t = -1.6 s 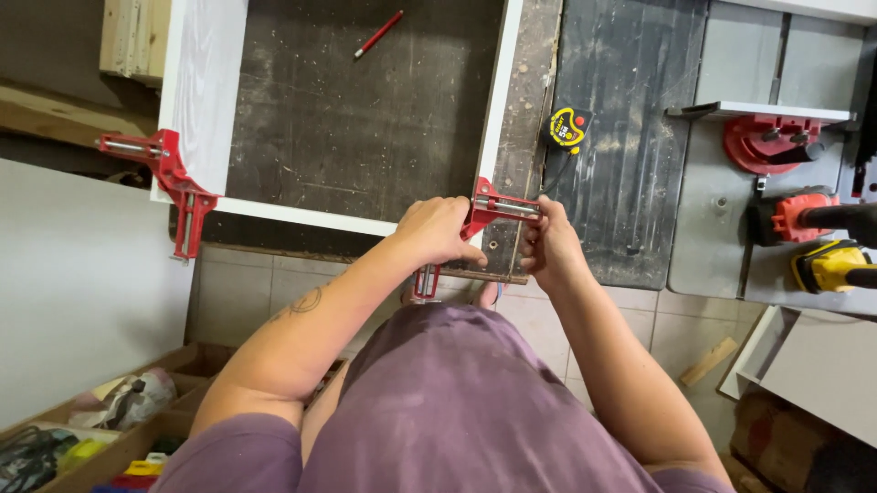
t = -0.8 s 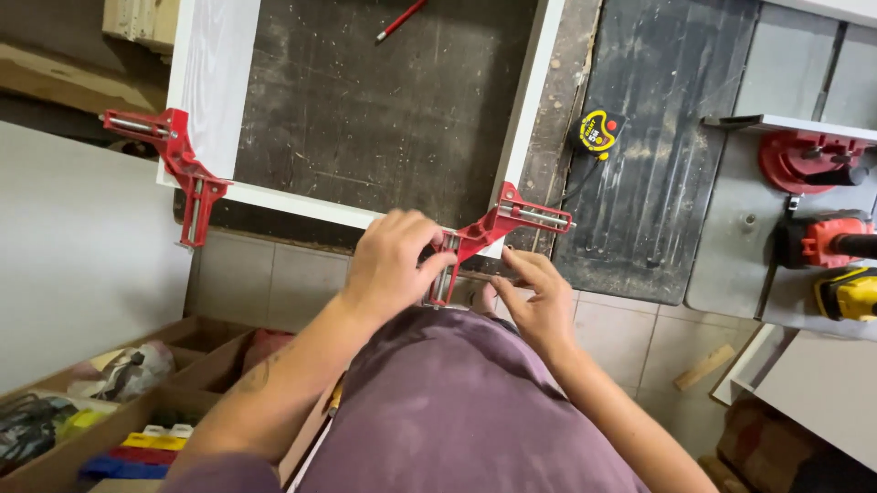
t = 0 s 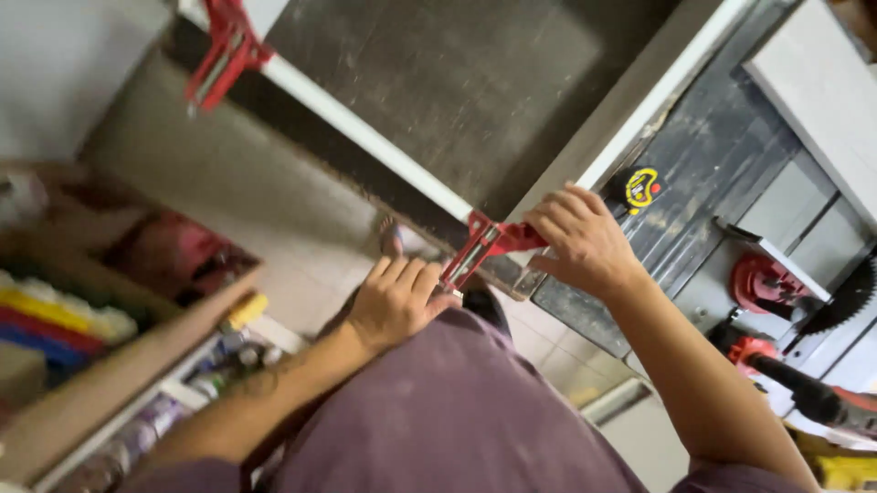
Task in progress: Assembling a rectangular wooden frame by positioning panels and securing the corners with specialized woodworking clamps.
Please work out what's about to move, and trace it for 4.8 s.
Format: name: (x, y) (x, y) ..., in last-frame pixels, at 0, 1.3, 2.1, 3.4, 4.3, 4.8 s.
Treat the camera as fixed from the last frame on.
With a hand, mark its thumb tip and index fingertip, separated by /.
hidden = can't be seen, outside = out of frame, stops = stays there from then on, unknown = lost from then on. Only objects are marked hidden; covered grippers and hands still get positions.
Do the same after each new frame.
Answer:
left hand: (462, 303)/(434, 273) (482, 302)/(447, 255) (468, 288)/(469, 282) (479, 282)/(449, 261) (454, 277)/(461, 279) (464, 277)/(455, 263)
right hand: (516, 265)/(527, 218) (533, 258)/(535, 220) (532, 263)/(535, 221) (532, 255)/(535, 222) stops

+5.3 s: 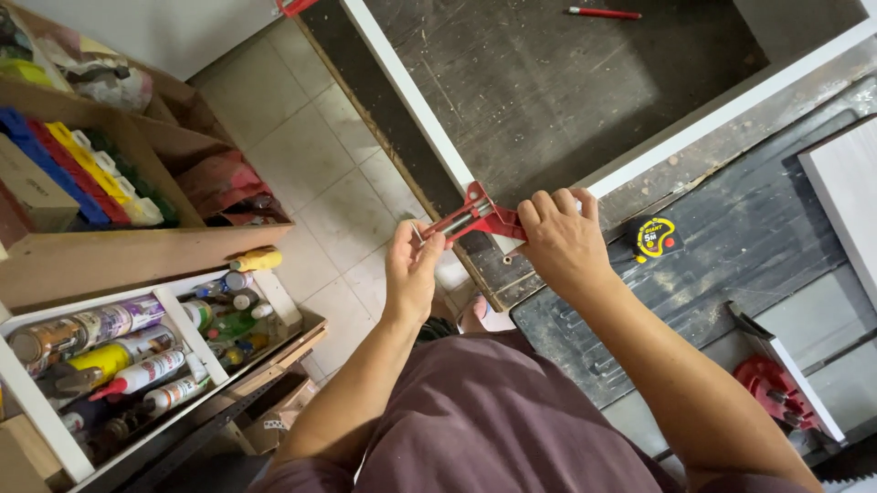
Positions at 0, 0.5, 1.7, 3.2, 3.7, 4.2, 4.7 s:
red corner clamp: (496, 220) (496, 219) (502, 217) (510, 218) (517, 220) (507, 229) (507, 229)
white wooden box frame: (573, 45) (573, 45) (573, 45) (573, 45) (573, 45) (573, 45) (568, 25)
left hand: (440, 231)/(432, 236) (443, 239)/(423, 232) (510, 250)/(493, 244) (508, 259)/(528, 211) (523, 292)/(525, 241) (443, 320)/(441, 304) (401, 306)/(399, 306)
right hand: (520, 250)/(530, 219) (505, 260)/(528, 219) (525, 263)/(526, 217) (566, 271)/(561, 287) (588, 295)/(580, 282) (803, 53)/(818, 81) (783, 58)/(827, 44)

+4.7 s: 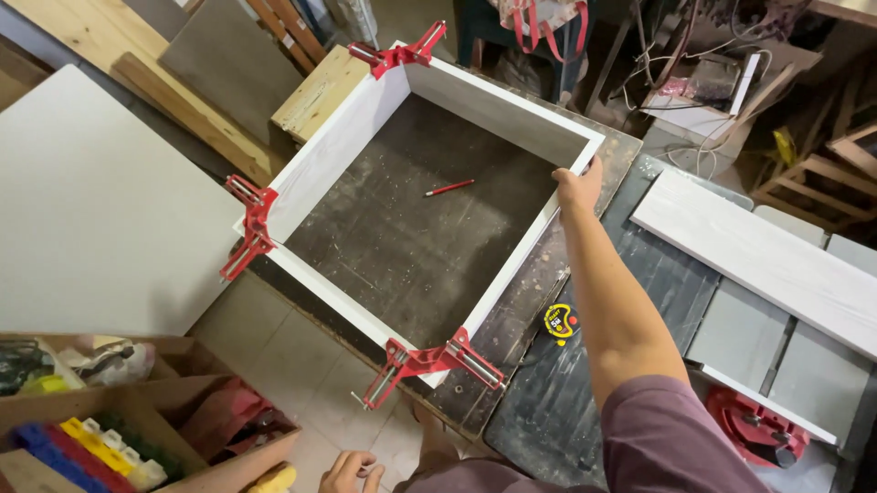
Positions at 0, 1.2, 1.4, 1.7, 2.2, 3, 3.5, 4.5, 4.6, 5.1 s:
red corner clamp: (429, 360) (429, 360) (429, 360) (429, 360) (429, 360) (429, 360) (429, 360) (448, 352) (448, 352) (436, 359)
white wooden box frame: (422, 205) (425, 203) (421, 204) (424, 203) (423, 203) (413, 234) stops
left hand: (380, 465)/(377, 466) (515, 292)/(505, 259) (506, 289)/(505, 259) (510, 287)/(508, 260) (509, 285)/(509, 258) (325, 381)/(341, 387) (374, 489)/outside (430, 376)/(427, 347) (429, 377)/(426, 349) (418, 379)/(419, 351)
right hand: (560, 173)/(584, 154) (616, 179)/(601, 172) (615, 176)/(588, 171) (605, 173)/(588, 164) (602, 172)/(587, 164) (609, 261)/(586, 286) (580, 350)/(563, 373) (442, 393)/(451, 366) (443, 395)/(451, 367) (443, 444)/(452, 418)

